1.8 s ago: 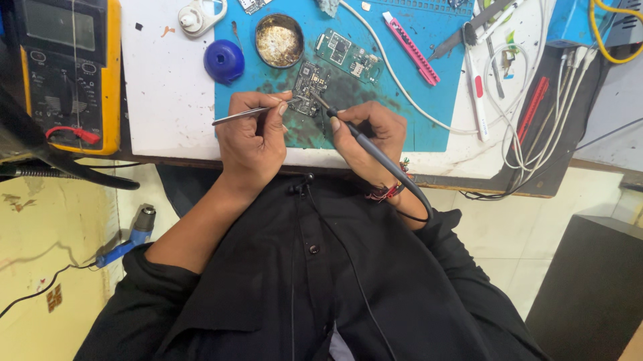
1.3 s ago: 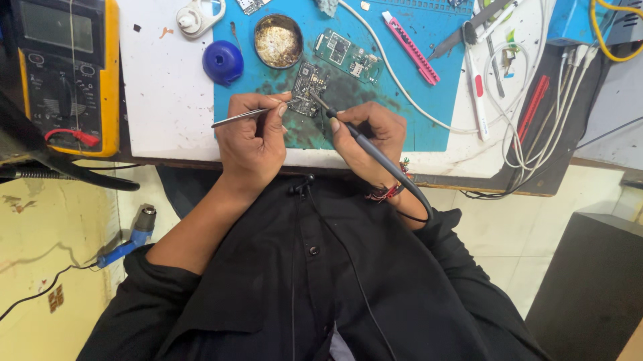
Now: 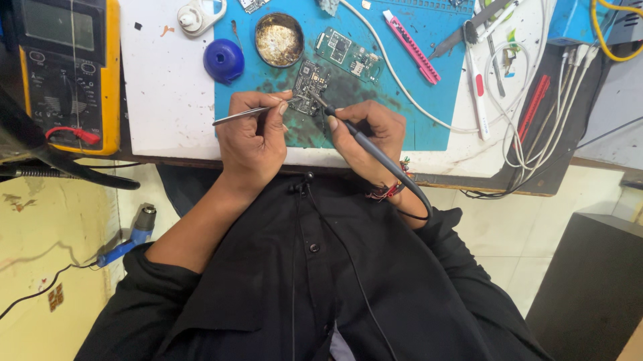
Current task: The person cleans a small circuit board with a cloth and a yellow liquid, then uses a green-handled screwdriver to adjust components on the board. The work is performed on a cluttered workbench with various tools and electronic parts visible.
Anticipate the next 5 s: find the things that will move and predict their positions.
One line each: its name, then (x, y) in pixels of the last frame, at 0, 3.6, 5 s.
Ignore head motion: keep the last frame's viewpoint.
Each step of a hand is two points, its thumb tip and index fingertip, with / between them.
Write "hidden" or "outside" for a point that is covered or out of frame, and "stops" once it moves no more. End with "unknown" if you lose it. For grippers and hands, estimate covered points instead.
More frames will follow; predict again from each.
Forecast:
metal tweezers: (255, 110) hidden (131, 100)
white and red toothbrush: (478, 82) (372, 140) (327, 119)
right hand: (335, 119)/(341, 116) (378, 150)/(362, 129) (345, 146)/(322, 115)

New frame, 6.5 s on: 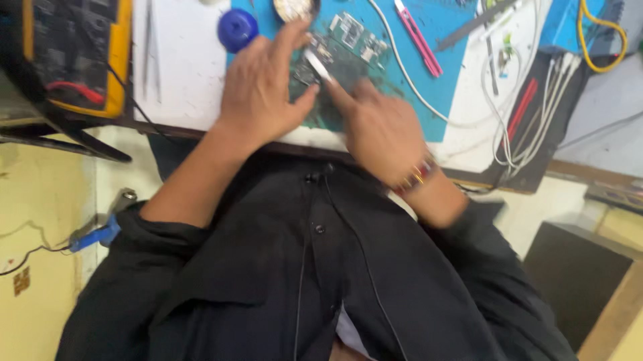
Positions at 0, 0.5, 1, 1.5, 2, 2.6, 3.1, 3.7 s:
small black circuit board: (310, 64) (314, 64) (323, 73) stops
metal tweezers: (153, 52) (153, 52) (153, 52) (153, 52) (132, 83) (306, 60) (345, 97) (340, 132)
white and red toothbrush: (330, 82) (429, 56) (459, 67) stops
stained gray-green cloth: outside outside (329, 76) (310, 157) (215, 140) (258, 123) (300, 121) (310, 136)
left hand: (311, 88)/(303, 18) (317, 94)/(309, 30) (308, 107)/(318, 56) (327, 147)/(326, 125) (198, 137)/(199, 122) (243, 110)/(250, 93) (306, 106)/(312, 94) (324, 131)/(328, 120)
right hand: (349, 113)/(325, 77) (429, 91)/(425, 77) outside (342, 140)/(339, 129) (171, 83)/(145, 59) (316, 71)/(314, 51) (350, 108)/(352, 91) (348, 135)/(346, 126)

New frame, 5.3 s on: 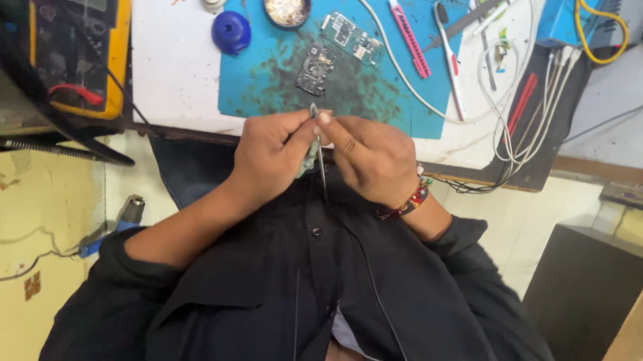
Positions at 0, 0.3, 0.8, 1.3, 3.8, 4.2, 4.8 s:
metal tweezers: (320, 158) (325, 157) (376, 84) (386, 84) (364, 95) (363, 97) (359, 104)
yellow squeeze bottle: hidden hidden hidden (258, 8) hidden hidden (274, 63)
stained gray-green cloth: (310, 148) (325, 153) (384, 97) (385, 91) (350, 106) (348, 107) (344, 117)
left hand: (318, 126)/(325, 116) (320, 159)/(325, 131) outside/(193, 2) (247, 11)/(235, 10) unknown
right hand: (342, 144)/(329, 118) (330, 149)/(318, 129) (348, 79)/(360, 61) (349, 77)/(353, 69) (326, 79)/(333, 69) (328, 79)/(333, 71) (326, 88)/(331, 75)

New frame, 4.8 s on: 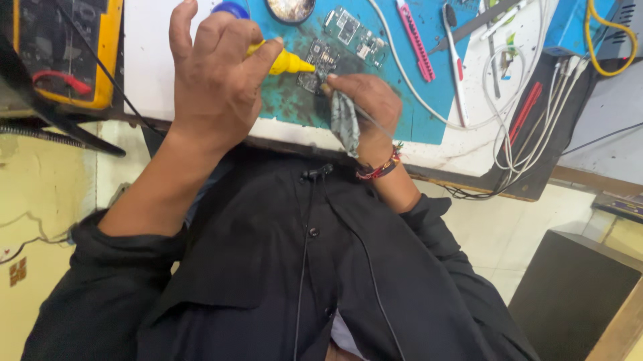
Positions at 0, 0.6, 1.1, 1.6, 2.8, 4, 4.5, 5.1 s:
yellow squeeze bottle: (273, 60) (248, 36) outside outside stops
left hand: (248, 63)/(271, 45) (234, 50)/(232, 21) outside (302, 97)/(309, 39) (313, 99)/(307, 39) stops
right hand: (326, 89)/(332, 77) (327, 91)/(331, 76) (326, 86)/(332, 72) (328, 88)/(332, 73) (329, 104)/(332, 82) stops

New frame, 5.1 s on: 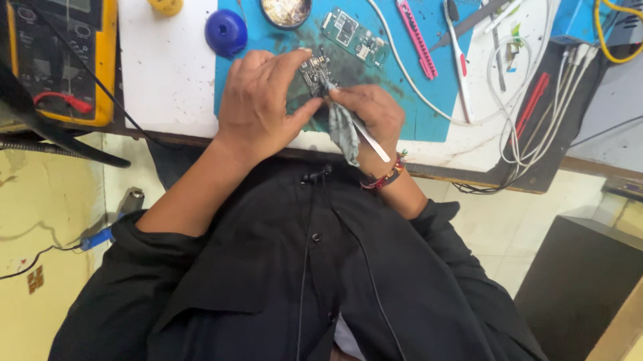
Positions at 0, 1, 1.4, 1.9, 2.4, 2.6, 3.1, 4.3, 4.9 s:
metal tweezers: (361, 127) (354, 132) (368, 112) (383, 95) (361, 113) (360, 115) (364, 118) (356, 122) (358, 123)
stained gray-green cloth: (344, 131) (337, 140) (354, 125) (369, 104) (346, 129) (343, 130) (346, 130) (338, 128) (339, 130)
right hand: (332, 114)/(332, 93) (347, 126)/(330, 105) (341, 108)/(340, 94) (344, 96)/(342, 87) (334, 109)/(334, 93) stops

